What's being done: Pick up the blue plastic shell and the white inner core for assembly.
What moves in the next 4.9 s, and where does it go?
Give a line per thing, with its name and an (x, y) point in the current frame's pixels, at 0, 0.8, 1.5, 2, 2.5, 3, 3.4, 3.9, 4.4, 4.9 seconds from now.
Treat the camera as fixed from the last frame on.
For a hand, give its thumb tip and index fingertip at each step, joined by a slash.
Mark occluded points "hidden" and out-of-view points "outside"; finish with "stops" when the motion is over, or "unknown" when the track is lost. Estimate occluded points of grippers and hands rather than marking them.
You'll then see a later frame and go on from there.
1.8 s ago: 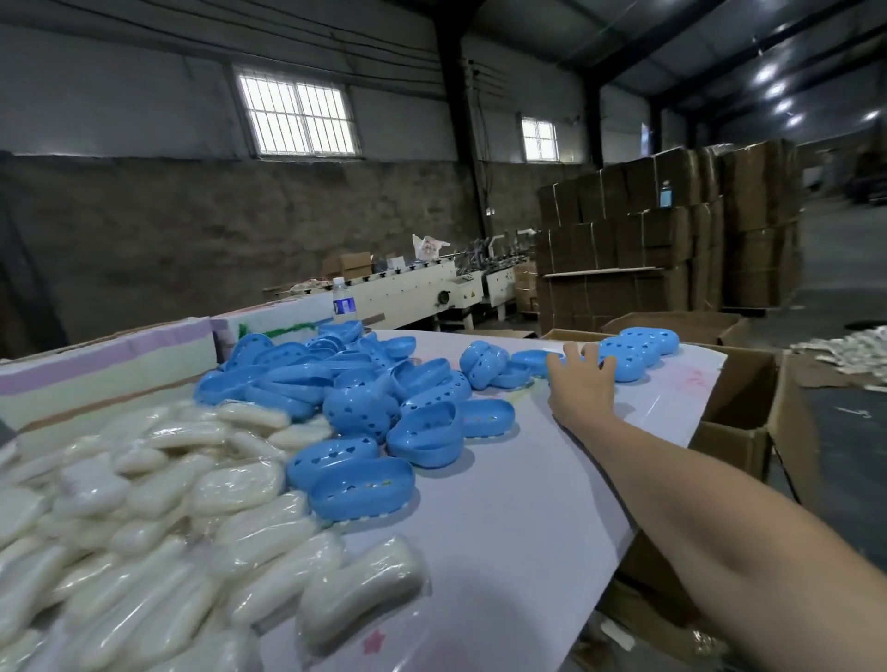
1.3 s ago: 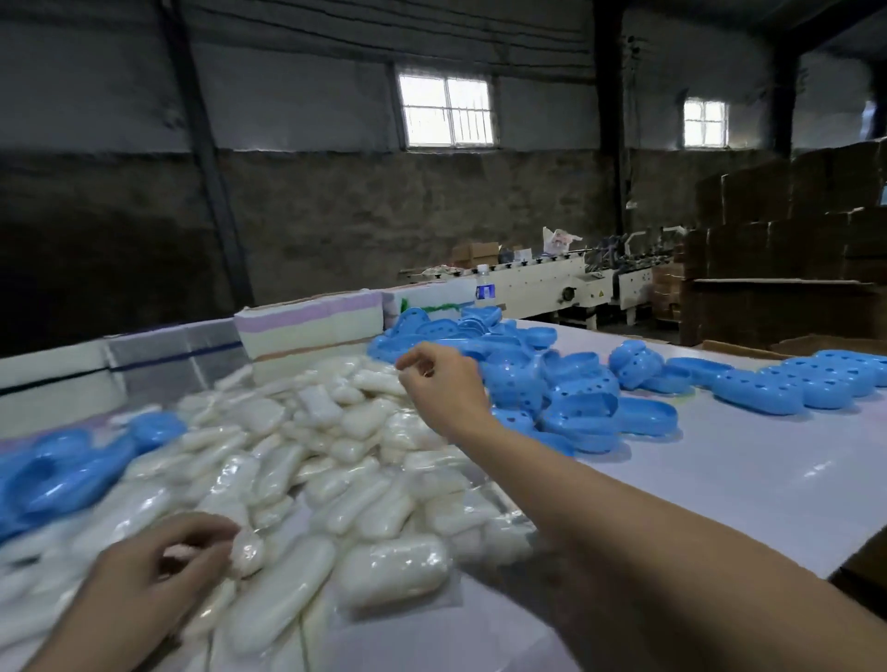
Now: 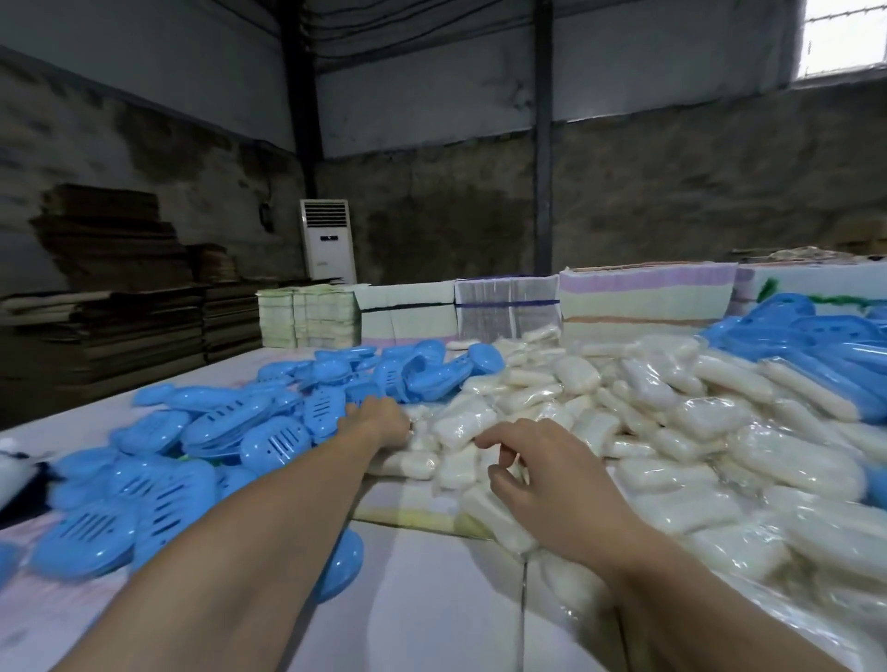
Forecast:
blue slotted soap case base: (363, 395) (546, 428) (561, 457) (563, 465) (559, 464) (577, 462) (553, 465) (560, 482) stops
wrapped white soap bar: hidden hidden hidden hidden (691, 441) (533, 443) (549, 448) (562, 466) stops
left hand: (396, 425)/(390, 420) (497, 442)/(509, 434) (573, 488)/(549, 412) (567, 505)/(555, 418) (566, 502)/(549, 418) (562, 499)/(546, 412) (561, 496)/(541, 412) (570, 513)/(555, 421) (571, 521)/(563, 425) (577, 528)/(564, 424)
right hand: (489, 460)/(469, 437) (589, 396)/(578, 382) (603, 385)/(596, 378) (675, 422)/(685, 401) (678, 408)/(676, 404) (573, 459)/(541, 441) (582, 451)/(560, 438) (737, 383)/(730, 367) outside (820, 401)/(848, 352)

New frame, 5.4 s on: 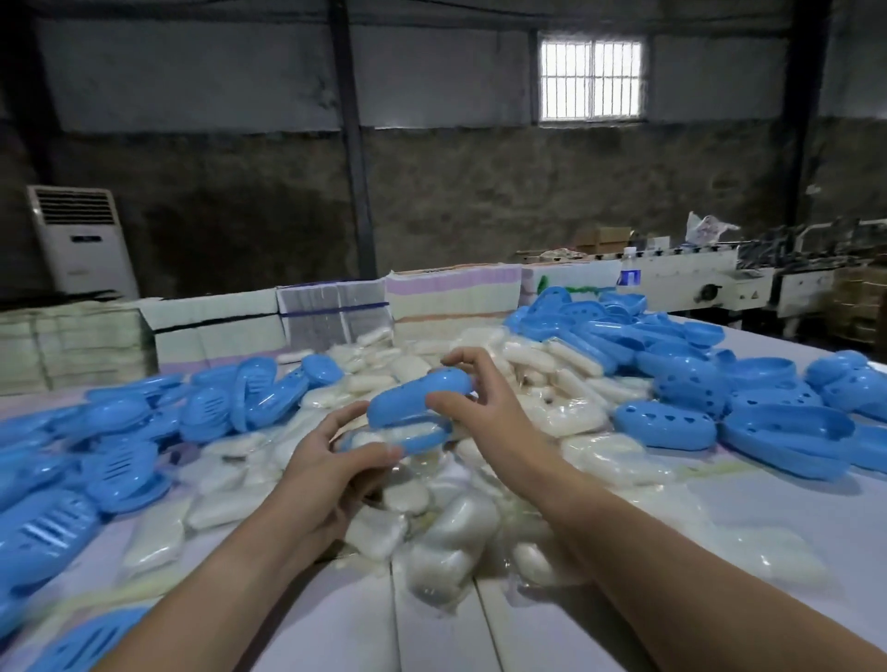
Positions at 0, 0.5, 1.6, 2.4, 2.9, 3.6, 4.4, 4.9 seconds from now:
blue slotted soap case base: (402, 442) (411, 444) (388, 427) (392, 420) (412, 418) (414, 425) (445, 411) (843, 384)
blue perforated soap case lid: (419, 398) (401, 420) (387, 416) (394, 435) (408, 395) (406, 396) (447, 400) (860, 372)
left hand: (410, 475)/(381, 404) (401, 454)/(404, 420) (376, 398)/(396, 399) (376, 403)/(398, 401) (398, 433)/(388, 391) (390, 435)/(392, 404) (408, 464)/(394, 391) (392, 506)/(393, 465)
right hand: (429, 398)/(439, 366) (424, 428)/(405, 401) (401, 415)/(386, 391) (418, 406)/(394, 394) (422, 443)/(409, 391) (420, 428)/(408, 399) (447, 402)/(434, 376) (830, 380)/(846, 359)

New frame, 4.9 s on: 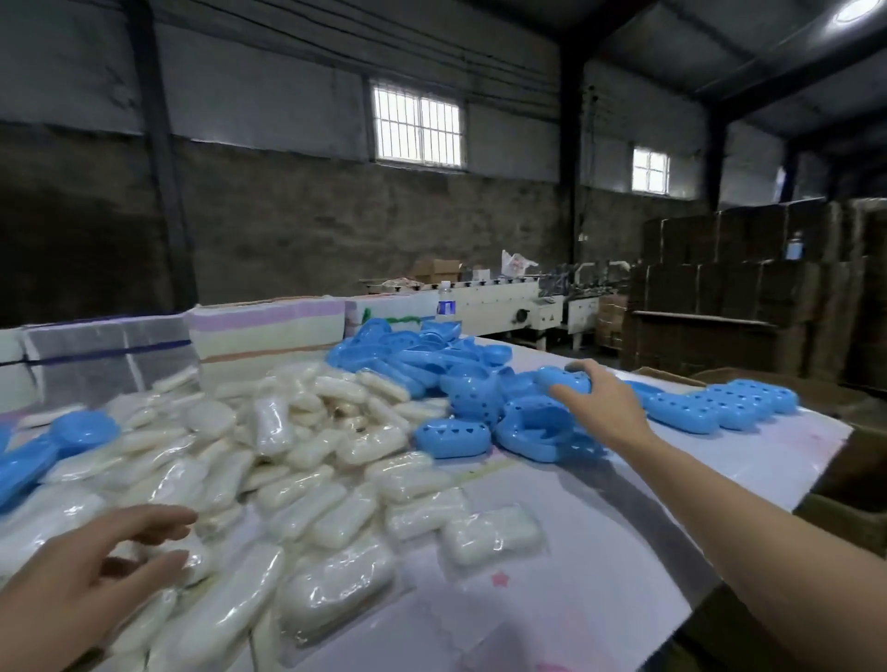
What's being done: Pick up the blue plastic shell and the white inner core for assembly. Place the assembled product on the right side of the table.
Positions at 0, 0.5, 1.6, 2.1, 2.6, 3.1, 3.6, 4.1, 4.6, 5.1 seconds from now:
blue slotted soap case base: (561, 389) hidden (672, 424) hidden hidden hidden hidden hidden hidden hidden
blue perforated soap case lid: (561, 381) hidden (671, 414) hidden hidden hidden hidden hidden hidden hidden
blue slotted soap case base: hidden hidden hidden hidden hidden outside (1, 477) (181, 515) (209, 519) (193, 505)
wrapped white soap bar: hidden hidden hidden hidden hidden hidden hidden hidden (340, 451) (258, 440)

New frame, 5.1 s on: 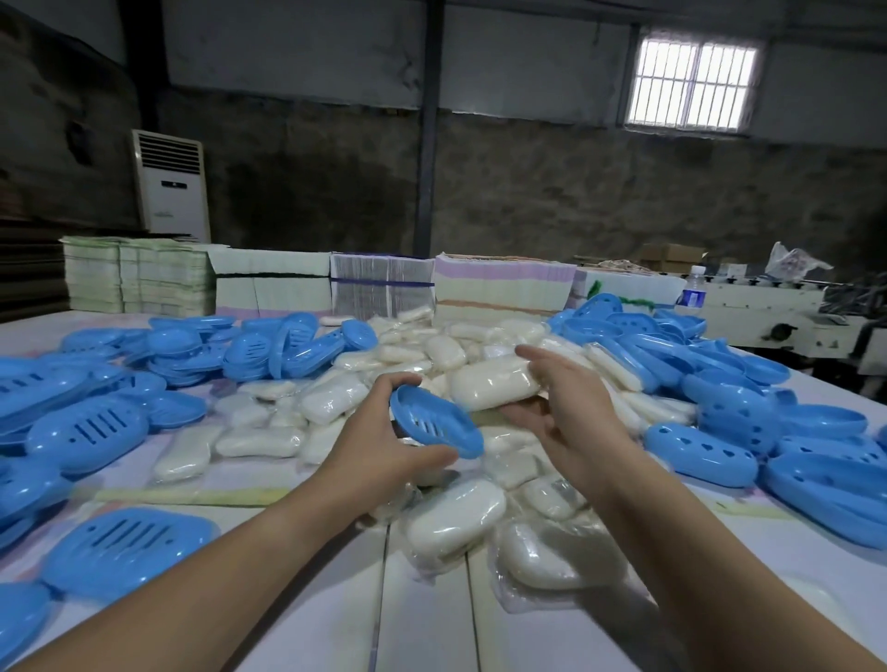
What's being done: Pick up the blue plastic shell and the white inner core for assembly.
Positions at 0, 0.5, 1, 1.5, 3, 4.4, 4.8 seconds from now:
blue slotted soap case base: (437, 421) (426, 418) (428, 411) (462, 468) (466, 468) (432, 408) (434, 413)
wrapped white soap bar: (493, 382) (425, 399) (427, 391) (457, 448) (462, 451) (440, 393) (441, 396)
blue perforated soap case lid: hidden hidden hidden hidden (560, 367) (479, 379) (468, 404)
left hand: (454, 455)/(429, 382) (460, 439)/(421, 377) (444, 428)/(420, 370) (477, 494)/(449, 434) (480, 501)/(457, 434) (467, 423)/(453, 398) (470, 438)/(462, 402)
right hand: (528, 371)/(513, 348) (460, 386)/(440, 368) (460, 391)/(450, 368) (520, 400)/(507, 380) (558, 362)/(546, 341) (468, 411)/(462, 367) (470, 405)/(455, 369)

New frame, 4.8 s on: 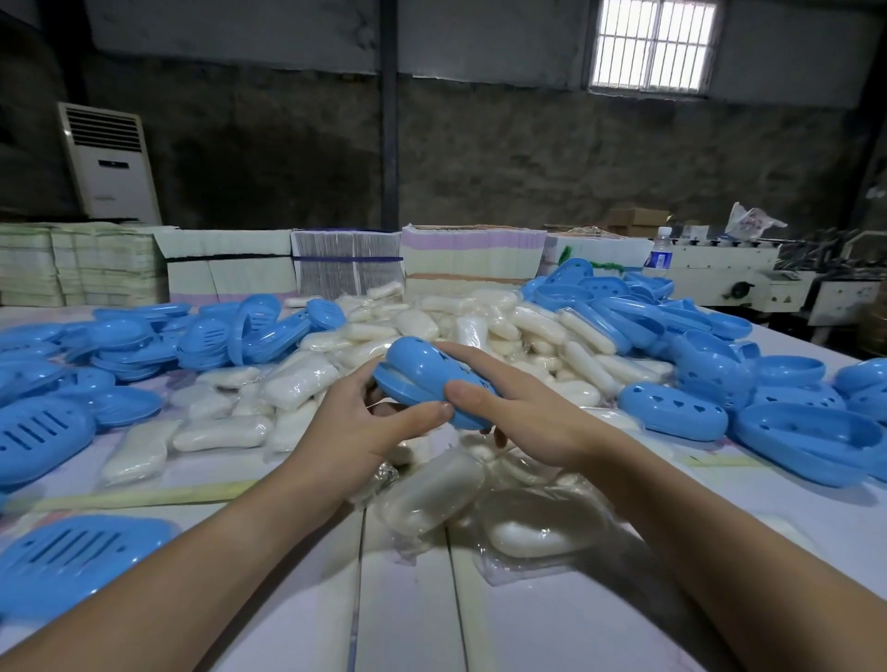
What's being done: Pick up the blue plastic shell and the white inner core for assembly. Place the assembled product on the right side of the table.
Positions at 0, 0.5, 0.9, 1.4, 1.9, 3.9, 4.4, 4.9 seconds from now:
blue slotted soap case base: (406, 389) (407, 398) (417, 397) (413, 398) (413, 402) hidden hidden outside
blue perforated soap case lid: (441, 377) (438, 387) (441, 361) (435, 387) (422, 390) hidden hidden outside
right hand: (443, 378)/(425, 341) (435, 387)/(412, 347) (439, 365)/(421, 324) (434, 382)/(419, 340) (430, 376)/(400, 351) unknown

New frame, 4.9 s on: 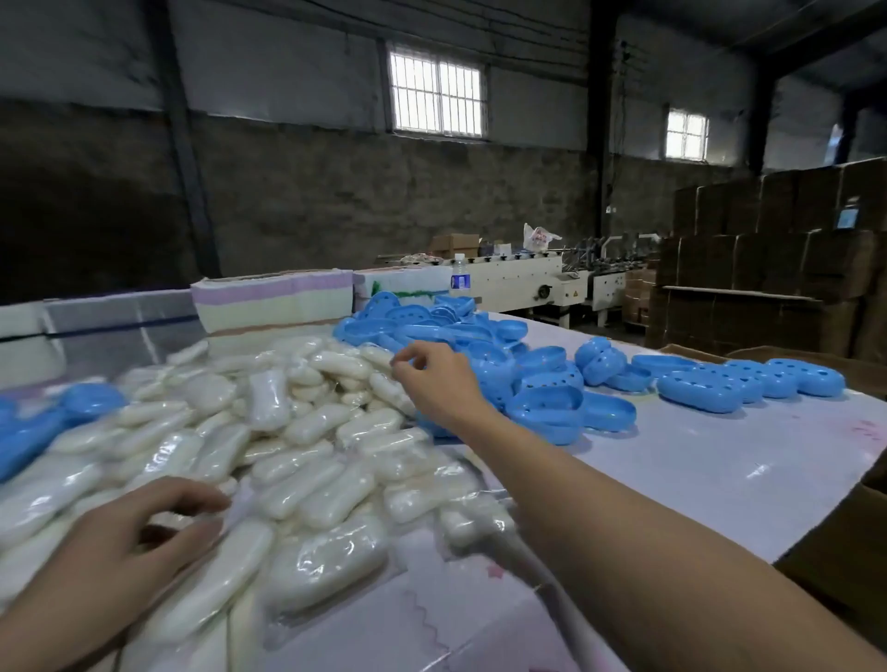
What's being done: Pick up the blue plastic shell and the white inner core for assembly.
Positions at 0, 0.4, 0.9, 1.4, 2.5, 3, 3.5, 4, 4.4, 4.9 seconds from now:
blue slotted soap case base: outside outside outside outside (143, 476) (78, 480) (53, 471) (79, 485) (101, 492) (71, 482)
wrapped white soap bar: hidden hidden hidden hidden hidden hidden hidden (238, 445) (142, 453) (97, 454)

